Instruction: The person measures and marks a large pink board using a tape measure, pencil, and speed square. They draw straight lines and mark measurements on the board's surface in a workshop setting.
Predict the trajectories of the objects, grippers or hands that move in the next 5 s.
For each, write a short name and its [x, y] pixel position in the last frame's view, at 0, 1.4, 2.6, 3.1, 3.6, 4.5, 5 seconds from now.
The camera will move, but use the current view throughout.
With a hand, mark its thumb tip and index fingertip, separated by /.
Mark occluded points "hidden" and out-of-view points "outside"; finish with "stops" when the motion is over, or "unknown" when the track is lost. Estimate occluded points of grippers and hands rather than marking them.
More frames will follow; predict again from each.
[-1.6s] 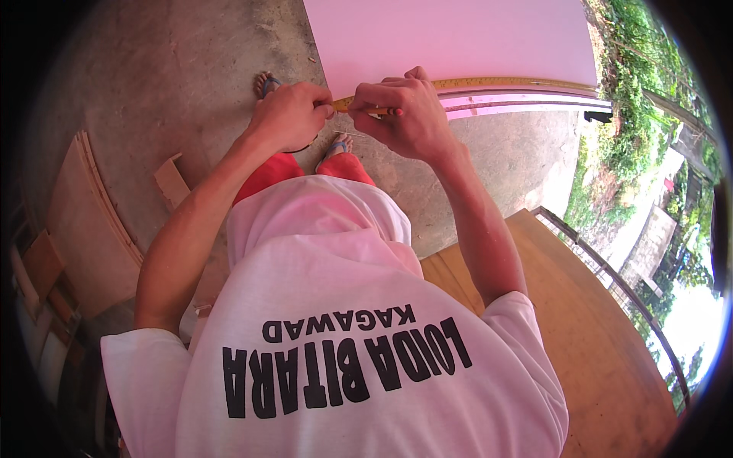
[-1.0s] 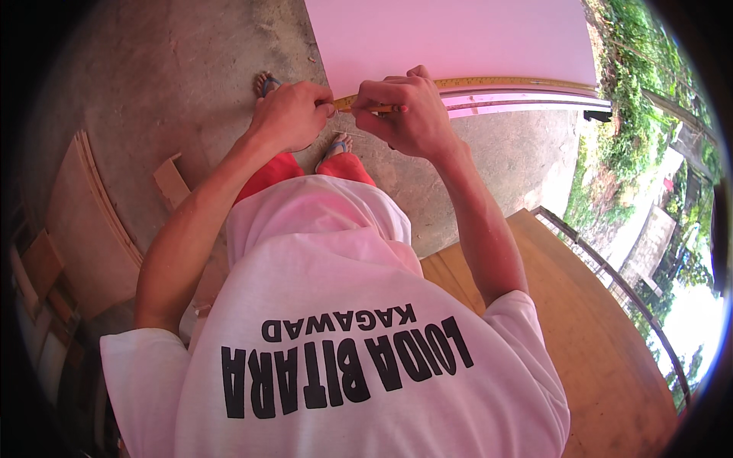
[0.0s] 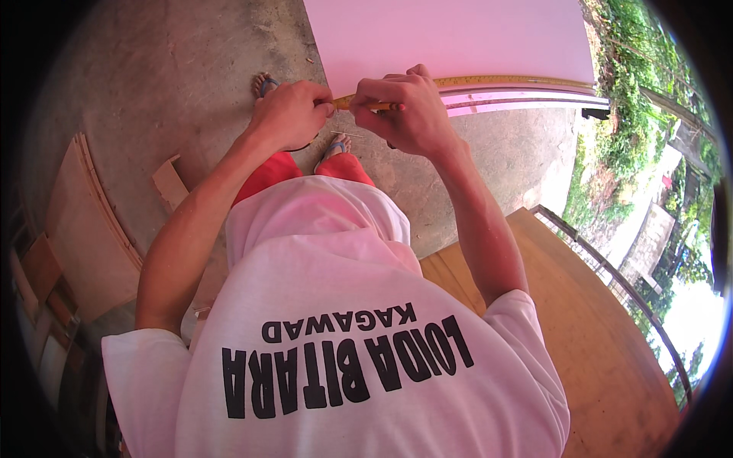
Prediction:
yellow and black tape measure: [307, 123] [286, 121] [266, 51] [290, 15] [288, 19] outside outside
orange pencil: [380, 106] [414, 74] [428, 80] [441, 87] [445, 82] [449, 93] [455, 101]
left hand: [324, 105]/[321, 109] [311, 99]/[312, 108] [275, 15]/[282, 22] outside outside/[318, 3] outside outside
right hand: [361, 111]/[365, 108] [401, 68]/[408, 50] [408, 68]/[406, 83] [424, 79]/[426, 84] [425, 73]/[428, 82] [434, 83]/[436, 95] [443, 86]/[441, 96]

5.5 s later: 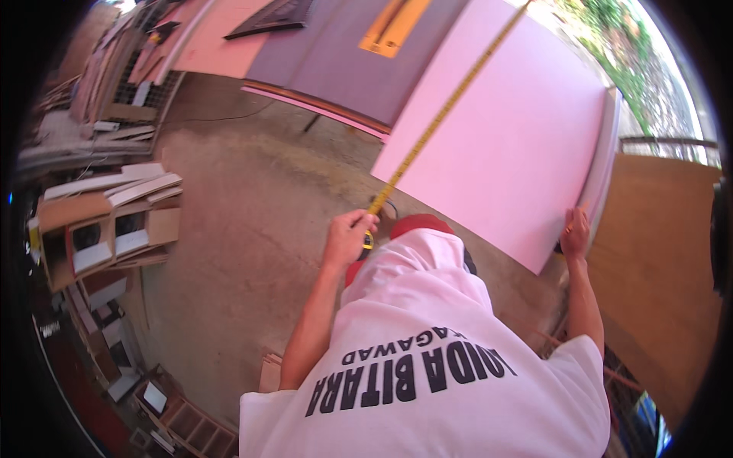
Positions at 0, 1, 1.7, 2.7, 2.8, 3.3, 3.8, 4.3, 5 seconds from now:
yellow and black tape measure: [365, 244] [305, 223] [227, 214] [140, 121] [138, 110] [164, 52] [182, 29] [212, 3] outside
orange pencil: [570, 223] [571, 221] [381, 113] hidden hidden hidden hidden hidden [216, 53]
black speed square: [275, 17] [275, 17] [275, 17] [247, 53] [238, 60] [447, 107] [466, 124] [445, 107] [445, 107]
left hand: [369, 216]/[374, 221] [304, 196]/[311, 204] [230, 188]/[235, 195] [149, 105]/[149, 111] [148, 93]/[148, 99] [177, 42]/[175, 48] [197, 21]/[193, 27] outside/[224, 2] outside
right hand: [569, 210]/[570, 215] [572, 208]/[571, 215] [361, 102]/[363, 114] [242, 88]/[246, 79] [232, 101]/[236, 91] [407, 127]/[419, 132] [434, 142]/[446, 141] [332, 114]/[337, 118] [206, 53]/[220, 51]

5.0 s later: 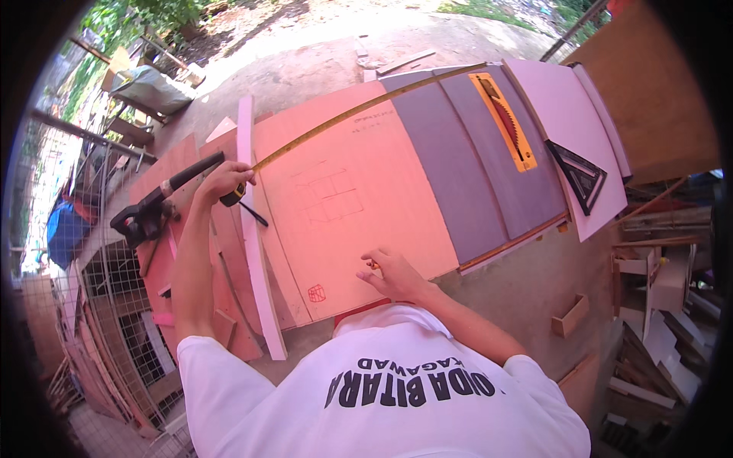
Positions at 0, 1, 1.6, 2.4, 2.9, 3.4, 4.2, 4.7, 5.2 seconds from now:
yellow and black tape measure: [234, 194] [232, 216] [238, 191] [246, 171] [247, 166] [235, 173] [239, 170] [233, 182] [243, 176]
orange pencil: [372, 264] [304, 255] [487, 288] [488, 303] [484, 313] [475, 313] [481, 314] [474, 306] [478, 303]
left hand: [248, 177]/[249, 187] [245, 195]/[244, 205] [257, 172]/[255, 178] [258, 154]/[259, 154] [258, 153]/[257, 157] [252, 153]/[248, 159] [256, 156]/[254, 160] [251, 165]/[249, 170] [257, 162]/[254, 160]
right hand: [359, 274]/[366, 260] [304, 269]/[314, 256] [476, 288]/[480, 288] [475, 301]/[478, 302] [470, 310]/[471, 311] [464, 312]/[466, 313] [470, 312]/[472, 313] [463, 306]/[465, 306] [465, 302]/[467, 302]

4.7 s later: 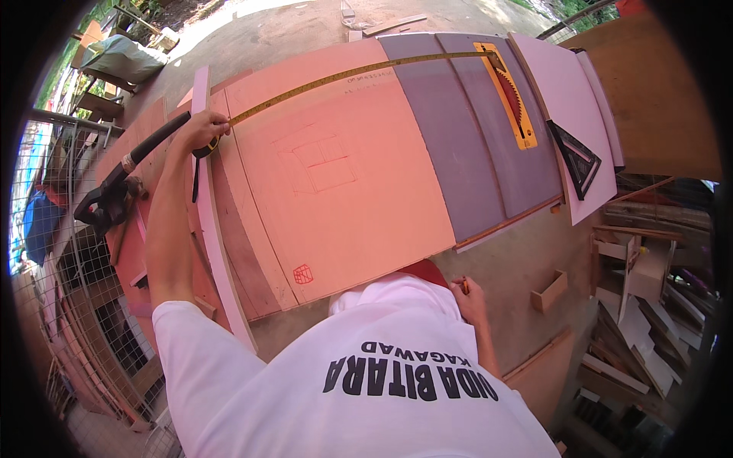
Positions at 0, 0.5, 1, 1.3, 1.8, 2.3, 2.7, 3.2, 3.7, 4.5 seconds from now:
yellow and black tape measure: [206, 147] [218, 139] [218, 141] [218, 148] [227, 147] [230, 161] [228, 170] [221, 164] [219, 153] [220, 152]
orange pencil: [465, 285] [469, 282] [469, 278] [469, 282] [476, 263] [262, 228] [240, 220] [244, 235] [404, 222] [402, 214]
long pink wood strip: [207, 218] [207, 218] [207, 218] [207, 218] [207, 218] [198, 206] [190, 211] [187, 233] stops
left hand: [227, 127]/[225, 132] [234, 123]/[231, 121] [229, 126]/[227, 122] [230, 134]/[226, 130] [234, 135]/[231, 133] [238, 131]/[238, 129] [234, 150]/[232, 148] [234, 139]/[231, 136] [235, 134]/[232, 132] [235, 132]/[233, 131]
right hand: [454, 285]/[455, 284] [456, 281]/[457, 280] [461, 277]/[461, 276] [460, 281]/[461, 281] [462, 258]/[461, 259] [220, 247]/[233, 210] [194, 244]/[200, 211] [230, 254]/[233, 230] [397, 225]/[404, 223] [394, 223]/[403, 222]

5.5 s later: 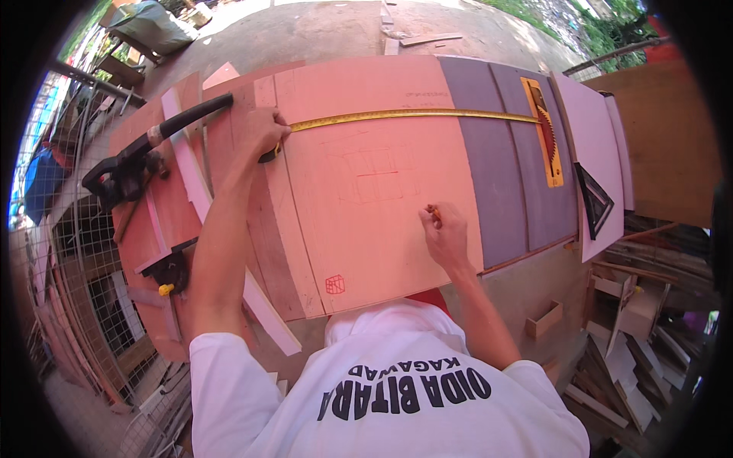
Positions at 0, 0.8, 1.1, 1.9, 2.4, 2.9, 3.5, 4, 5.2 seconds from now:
yellow and black tape measure: [271, 150] [260, 154] [257, 158] [264, 153] [249, 158] [269, 142] [257, 142] [263, 142] [258, 149]
orange pencil: [434, 213] [408, 128] [354, 120] [370, 111] [368, 111] [370, 113] [366, 112] [370, 113] [397, 144]
left hand: [284, 131]/[278, 130] [271, 135]/[267, 137] [274, 137]/[271, 139] [271, 146]/[263, 138] [252, 145]/[252, 141] [274, 133]/[269, 132] [267, 133]/[263, 134] [273, 136]/[268, 135] [262, 144]/[252, 150]
right hand: [421, 211]/[425, 209] [381, 120]/[391, 103] [347, 121]/[346, 112] [346, 117]/[351, 108] [346, 118]/[351, 108] [344, 118]/[351, 108] [339, 121]/[345, 110] [346, 118]/[352, 109] [390, 139]/[400, 119]

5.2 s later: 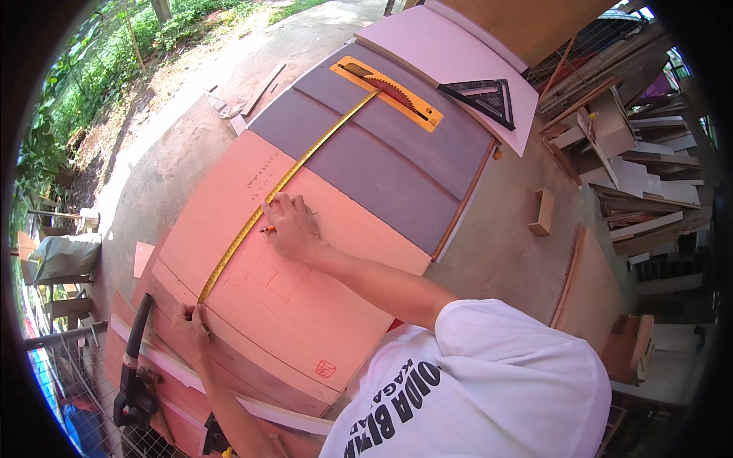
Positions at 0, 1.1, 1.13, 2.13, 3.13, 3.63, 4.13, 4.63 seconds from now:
orange pencil: [281, 226] [286, 216] [285, 217] [236, 240] [223, 265] stops
left hand: [197, 306]/[194, 316] [199, 301]/[196, 308] [199, 301]/[196, 307] [204, 297]/[199, 302] stops
right hand: [272, 228]/[267, 205] [276, 222]/[271, 197] [275, 222]/[271, 196] [217, 233]/[228, 253] [213, 281]/[219, 276] stops

